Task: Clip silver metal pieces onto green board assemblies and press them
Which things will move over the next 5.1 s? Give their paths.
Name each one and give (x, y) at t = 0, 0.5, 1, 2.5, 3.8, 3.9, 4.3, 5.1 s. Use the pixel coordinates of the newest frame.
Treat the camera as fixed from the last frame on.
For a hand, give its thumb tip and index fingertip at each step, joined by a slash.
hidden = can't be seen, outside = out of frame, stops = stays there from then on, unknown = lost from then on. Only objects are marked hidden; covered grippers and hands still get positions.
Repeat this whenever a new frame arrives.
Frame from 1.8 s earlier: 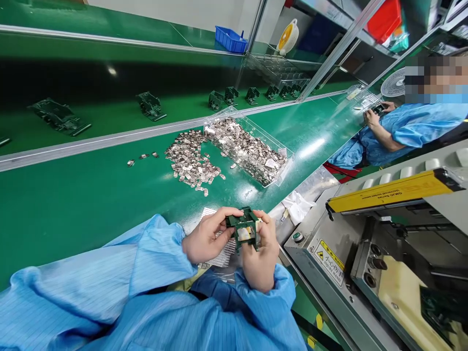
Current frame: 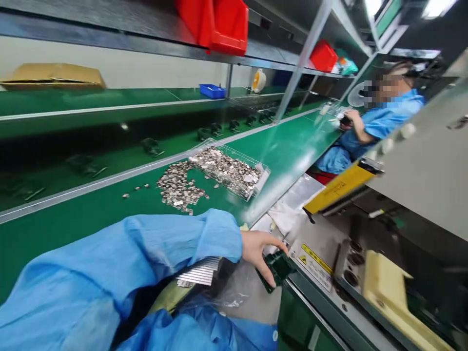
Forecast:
green board assembly: (276, 268) (242, 178) (180, 139) stops
green board assembly: (152, 147) (152, 147) hidden (182, 226) (202, 255) (210, 258) (215, 233) (212, 231)
left hand: (271, 288)/(285, 259) (232, 193)/(241, 167) (174, 142)/(161, 131) (190, 244)/(185, 220) (206, 262)/(206, 247) (211, 259)/(209, 244) (217, 238)/(215, 223) (214, 238)/(216, 224)

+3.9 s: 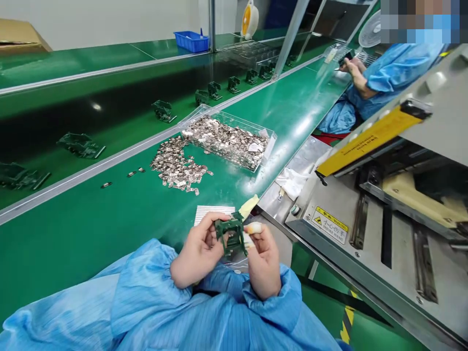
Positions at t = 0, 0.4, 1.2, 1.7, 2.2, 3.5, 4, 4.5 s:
green board assembly: (450, 245) (450, 245) (450, 245) (450, 245) (450, 245) (450, 245) (450, 245) outside
green board assembly: (231, 234) (229, 209) (229, 210) (228, 210) (233, 213) (245, 229) (287, 246) outside
left hand: (230, 234)/(225, 220) (232, 214)/(227, 199) (230, 213)/(228, 200) (228, 213)/(228, 201) (226, 216)/(230, 203) (251, 238)/(247, 217) (282, 250)/(292, 220) outside
right hand: (245, 234)/(248, 232) (230, 241)/(228, 249) (241, 247)/(240, 251) (247, 228)/(245, 226) (235, 219)/(232, 216) (240, 230)/(255, 230) (287, 280)/(305, 231) outside

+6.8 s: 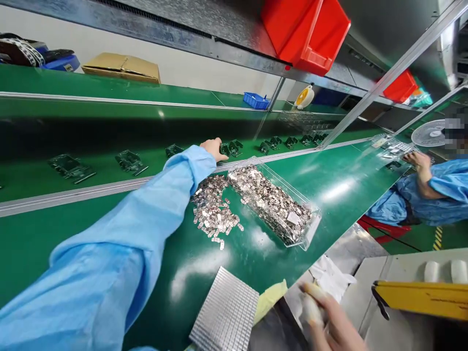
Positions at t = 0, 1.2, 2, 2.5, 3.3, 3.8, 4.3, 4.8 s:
green board assembly: (174, 151) (166, 263) (174, 252) (215, 264) (233, 287) (229, 297) (233, 342) (248, 310)
small silver metal clip: hidden (242, 230) (244, 233) (249, 271) hidden hidden hidden hidden
left hand: (230, 159)/(221, 145) (164, 289)/(172, 236) (177, 270)/(176, 239) (219, 286)/(218, 247) (227, 291)/(235, 268) (226, 297)/(231, 275) (231, 347)/(236, 312) (251, 328)/(245, 285)
right hand: (291, 284)/(287, 267) (265, 226)/(255, 216) (252, 233)/(255, 233) (257, 274)/(250, 270) (237, 292)/(244, 288) (228, 299)/(245, 290) (234, 345)/(252, 339) outside

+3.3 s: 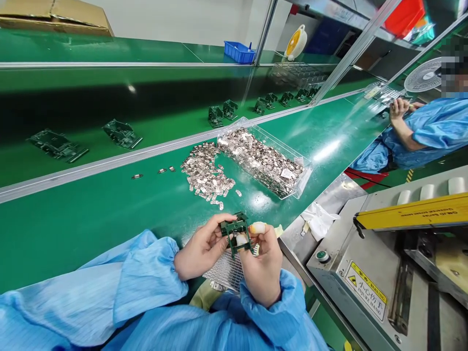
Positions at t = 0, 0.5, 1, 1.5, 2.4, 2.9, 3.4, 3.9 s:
green board assembly: (236, 234) (233, 242) (240, 270) (250, 247) (256, 238) (257, 241) (260, 243) (261, 250)
left hand: (232, 239)/(236, 221) (231, 243)/(234, 227) (239, 275)/(241, 252) (255, 260)/(247, 233) (260, 249)/(253, 225) (256, 248)/(256, 227) (254, 250)/(257, 229) (262, 259)/(261, 236)
right hand: (240, 238)/(246, 234) (233, 244)/(247, 235) (242, 273)/(257, 267) (268, 282)/(263, 282) (258, 283)/(255, 279) (277, 266)/(273, 260) (258, 246)/(257, 244) (274, 258)/(279, 238)

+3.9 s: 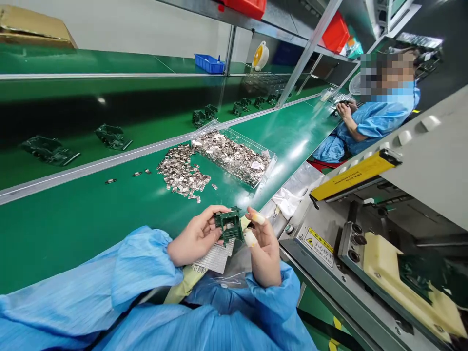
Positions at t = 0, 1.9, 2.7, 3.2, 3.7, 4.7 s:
green board assembly: (420, 273) (293, 261) (168, 108) (168, 117) stops
green board assembly: (230, 225) (443, 289) hidden hidden hidden hidden
green board assembly: (112, 137) (112, 137) (112, 137) (129, 121) (128, 219) (131, 214)
left hand: (230, 230)/(232, 215) (281, 273)/(303, 254) (180, 117)/(165, 108) (148, 129)/(135, 125) (152, 232)/(152, 203) (146, 227)/(139, 200)

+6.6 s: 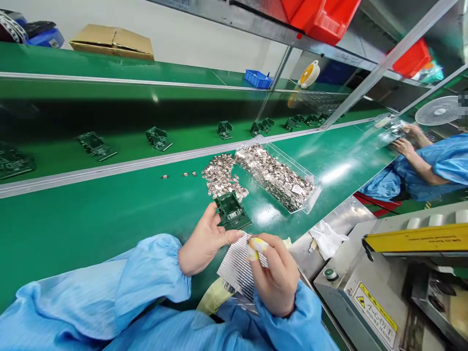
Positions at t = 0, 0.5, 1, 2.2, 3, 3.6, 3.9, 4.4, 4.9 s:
green board assembly: (230, 210) (238, 218) (244, 230) (247, 243) (244, 251) (261, 273) (277, 251) (271, 248) (273, 245)
small silver metal clip: (248, 239) (250, 239) (253, 250) hidden hidden hidden hidden hidden hidden
left hand: (243, 232)/(228, 205) (249, 236)/(234, 215) (248, 247)/(241, 221) (243, 246)/(244, 234) (243, 256)/(242, 239) (256, 274)/(254, 252) (272, 255)/(269, 235) (264, 252)/(266, 235) (272, 255)/(269, 234)
right hand: (256, 251)/(247, 246) (251, 247)/(250, 242) (259, 259)/(257, 261) (245, 247)/(253, 247) (245, 252)/(253, 255) (282, 282)/(279, 277) (259, 282)/(253, 289) (257, 285)/(254, 297) (293, 283)/(291, 283)

